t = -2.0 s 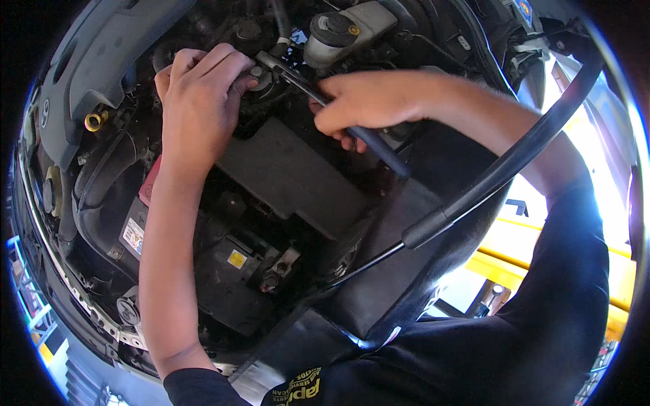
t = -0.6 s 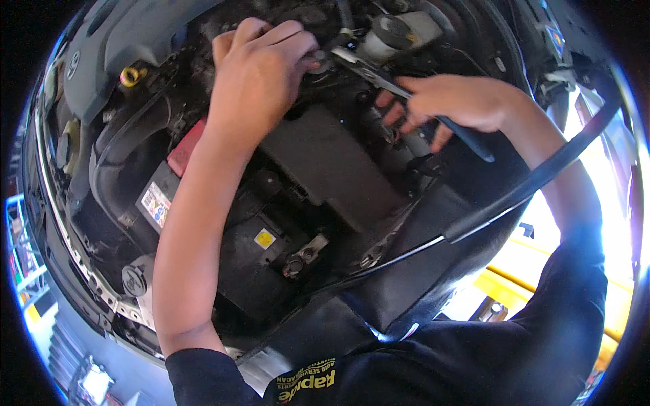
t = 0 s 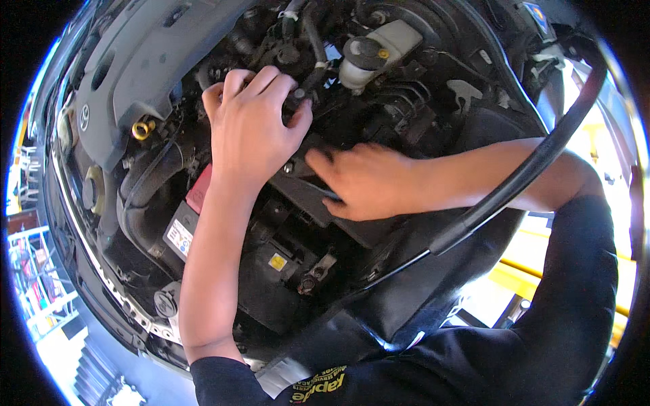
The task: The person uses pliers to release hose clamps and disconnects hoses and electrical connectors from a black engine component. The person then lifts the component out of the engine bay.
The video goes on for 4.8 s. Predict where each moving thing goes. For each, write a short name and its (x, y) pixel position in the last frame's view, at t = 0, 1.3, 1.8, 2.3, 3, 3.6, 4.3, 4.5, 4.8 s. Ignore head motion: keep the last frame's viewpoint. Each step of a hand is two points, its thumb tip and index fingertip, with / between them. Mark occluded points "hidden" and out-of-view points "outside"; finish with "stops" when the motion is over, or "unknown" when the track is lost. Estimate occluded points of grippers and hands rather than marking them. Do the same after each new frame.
blue-handled slip-joint pliers: (317, 181) (325, 186) (325, 186) (325, 186) (328, 172) (262, 144) (279, 24) (284, 23) (288, 18)
short black rubber hose: (316, 46) (319, 62) (320, 54) (320, 36) (320, 36) hidden hidden hidden hidden
curved rubber hose with spring clamp: hidden (210, 76) (261, 97) (263, 97) (274, 80) (274, 82) stops
left hand: (301, 104)/(289, 90) (305, 98)/(291, 87) (266, 115)/(255, 68) (246, 110)/(244, 69) (245, 90)/(235, 60) (258, 91)/(271, 84) (277, 11)/(292, 17) (287, 7)/(301, 19) (297, 24)/(301, 24)
right hand: (331, 200)/(319, 157) (331, 73)/(328, 57) (335, 65)/(330, 49) (444, 60)/(432, 39) (362, 206)/(352, 154) (457, 132)/(366, 18) outside outside (286, 4)/outside

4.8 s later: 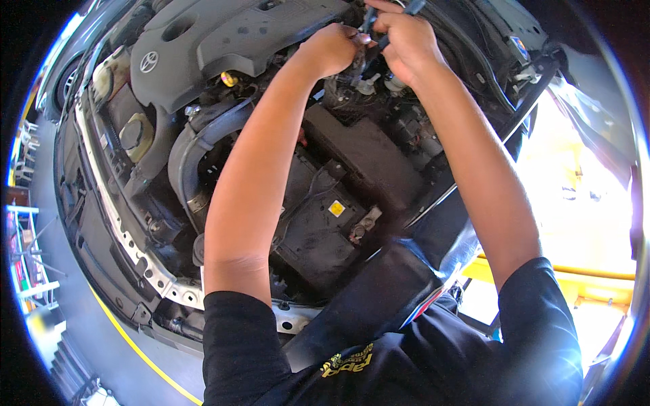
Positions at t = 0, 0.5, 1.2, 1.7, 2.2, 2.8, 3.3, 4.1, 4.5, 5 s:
blue-handled slip-joint pliers: (371, 32) (373, 35) (363, 39) (359, 46) (353, 48) (360, 44) (362, 40) (379, 47) (378, 61) (381, 50)
left hand: (366, 38)/(362, 39) (358, 78)/(349, 71) (339, 80)/(339, 64) (338, 75)/(340, 60) (336, 76)/(338, 65) (338, 77)/(341, 66) stops
right hand: (372, 23)/(363, 2) (377, 5)/outside (365, 15)/outside (366, 4)/outside (349, 0)/outside (366, 11)/outside (363, 6)/outside (386, 56)/(378, 17) (380, 71)/(368, 38) (387, 46)/(376, 25)

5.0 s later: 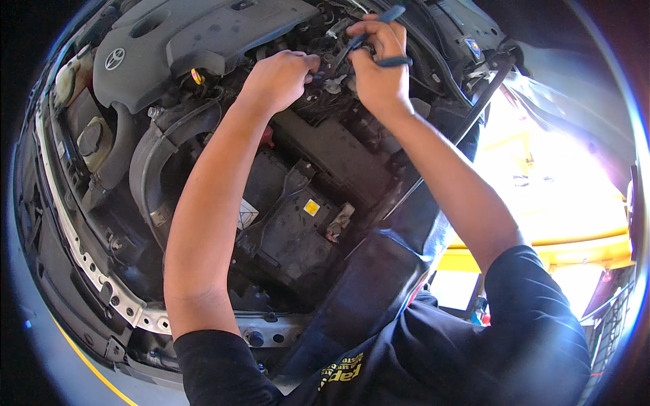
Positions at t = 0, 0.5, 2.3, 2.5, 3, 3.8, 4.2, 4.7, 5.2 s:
blue-handled slip-joint pliers: (355, 49) (350, 59) (326, 97) (331, 42) (302, 107) (308, 123) (307, 121) (300, 121) (327, 104)
left hand: (305, 74)/(310, 68) (301, 77)/(313, 67) (303, 75)/(312, 65) (301, 77)/(303, 69) (299, 76)/(304, 59) (318, 130)/(300, 138) (318, 127)/(311, 148) (326, 126)/(297, 138) (358, 74)/(314, 98)
right hand: (359, 46)/(352, 26) (348, 71)/(354, 27) (316, 96)/(310, 86) (326, 12)/(316, 11) (290, 132)/(278, 116) (455, 129)/(447, 131) (335, 73)/(334, 59) (326, 85)/(328, 76) (324, 78)/(325, 72)

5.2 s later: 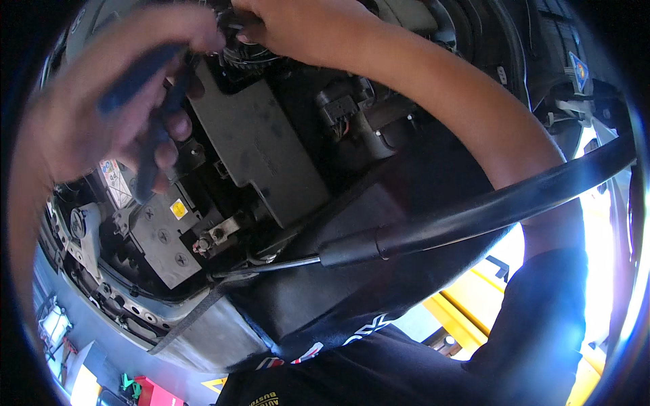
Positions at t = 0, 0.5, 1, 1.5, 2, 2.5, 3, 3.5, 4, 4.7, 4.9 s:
blue-handled slip-joint pliers: (168, 81) (176, 85) (190, 93) (183, 85) (186, 94) (183, 93) (187, 89) (194, 91) (171, 65) (178, 91) (168, 100)
left hand: (204, 20)/(194, 59) (209, 19)/(201, 72) (204, 142)/(198, 120) (207, 93)/(198, 110) (219, 95)/(214, 98) (208, 92)/(205, 105) (192, 120)/(193, 120) (207, 47)/(216, 75) (181, 16)/(206, 36) (201, 96)/(188, 113) (187, 27)/(207, 62)
right hand: (249, 19)/(256, 9) (256, 24)/(254, 17) (254, 30)/(258, 19) (254, 29)/(259, 21) (253, 30)/(257, 19) (253, 32)/(255, 20) (254, 29)/(257, 18) (251, 32)/(254, 19) (254, 26)/(257, 17) (260, 27)/(259, 15) (252, 29)/(251, 13)

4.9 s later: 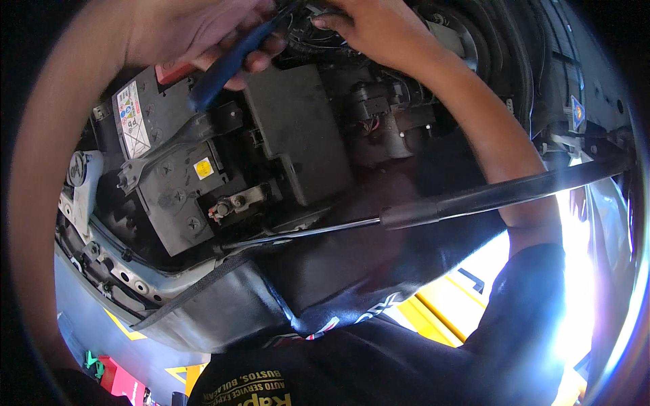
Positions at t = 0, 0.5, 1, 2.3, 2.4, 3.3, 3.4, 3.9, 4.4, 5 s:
blue-handled slip-joint pliers: (249, 49) (260, 55) (246, 50) (242, 48) (247, 51) (304, 30) (310, 19) (303, 24) outside outside
left hand: outside/(285, 31) (294, 31)/(273, 52) (300, 15)/(277, 44) (238, 70)/(240, 52) (246, 71)/(243, 52) (242, 115)/(288, 48) (256, 110)/(301, 56) (258, 112)/(276, 84) outside outside
right hand: (322, 16)/(325, 2) (346, 16)/(351, 8) (341, 19)/(343, 9) (336, 17)/(341, 4) (347, 8)/outside (313, 71)/outside (312, 61)/outside (289, 78)/outside outside outside

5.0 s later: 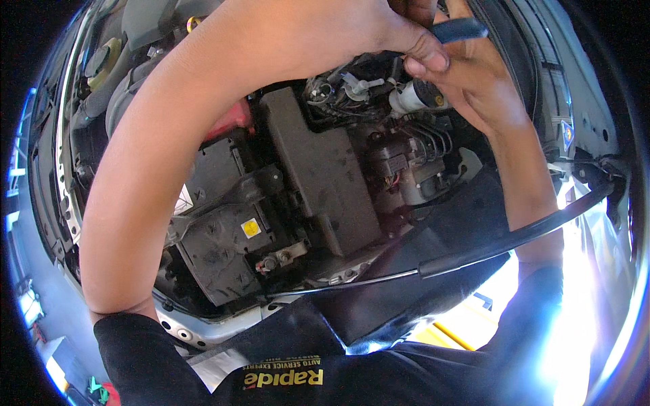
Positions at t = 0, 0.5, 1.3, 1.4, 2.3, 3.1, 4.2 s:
blue-handled slip-joint pliers: (447, 32) (397, 32) (403, 26) (404, 26) (402, 39) (466, 25) (372, 68)
curved rubber hose with spring clamp: hidden (329, 68) (345, 69) (344, 68) (346, 72) (344, 65) (340, 65)
left hand: (440, 65)/(416, 26) (318, 65)/(330, 44) (338, 70)/(332, 59) (338, 69)/(336, 58) (332, 68)/(340, 52) (336, 69)/(325, 61) (347, 56)/(331, 55)
right hand: (410, 69)/(403, 2) (366, 43)/outside (414, 13)/outside (410, 23)/outside (416, 20)/outside (505, 10)/outside (352, 81)/(366, 67)

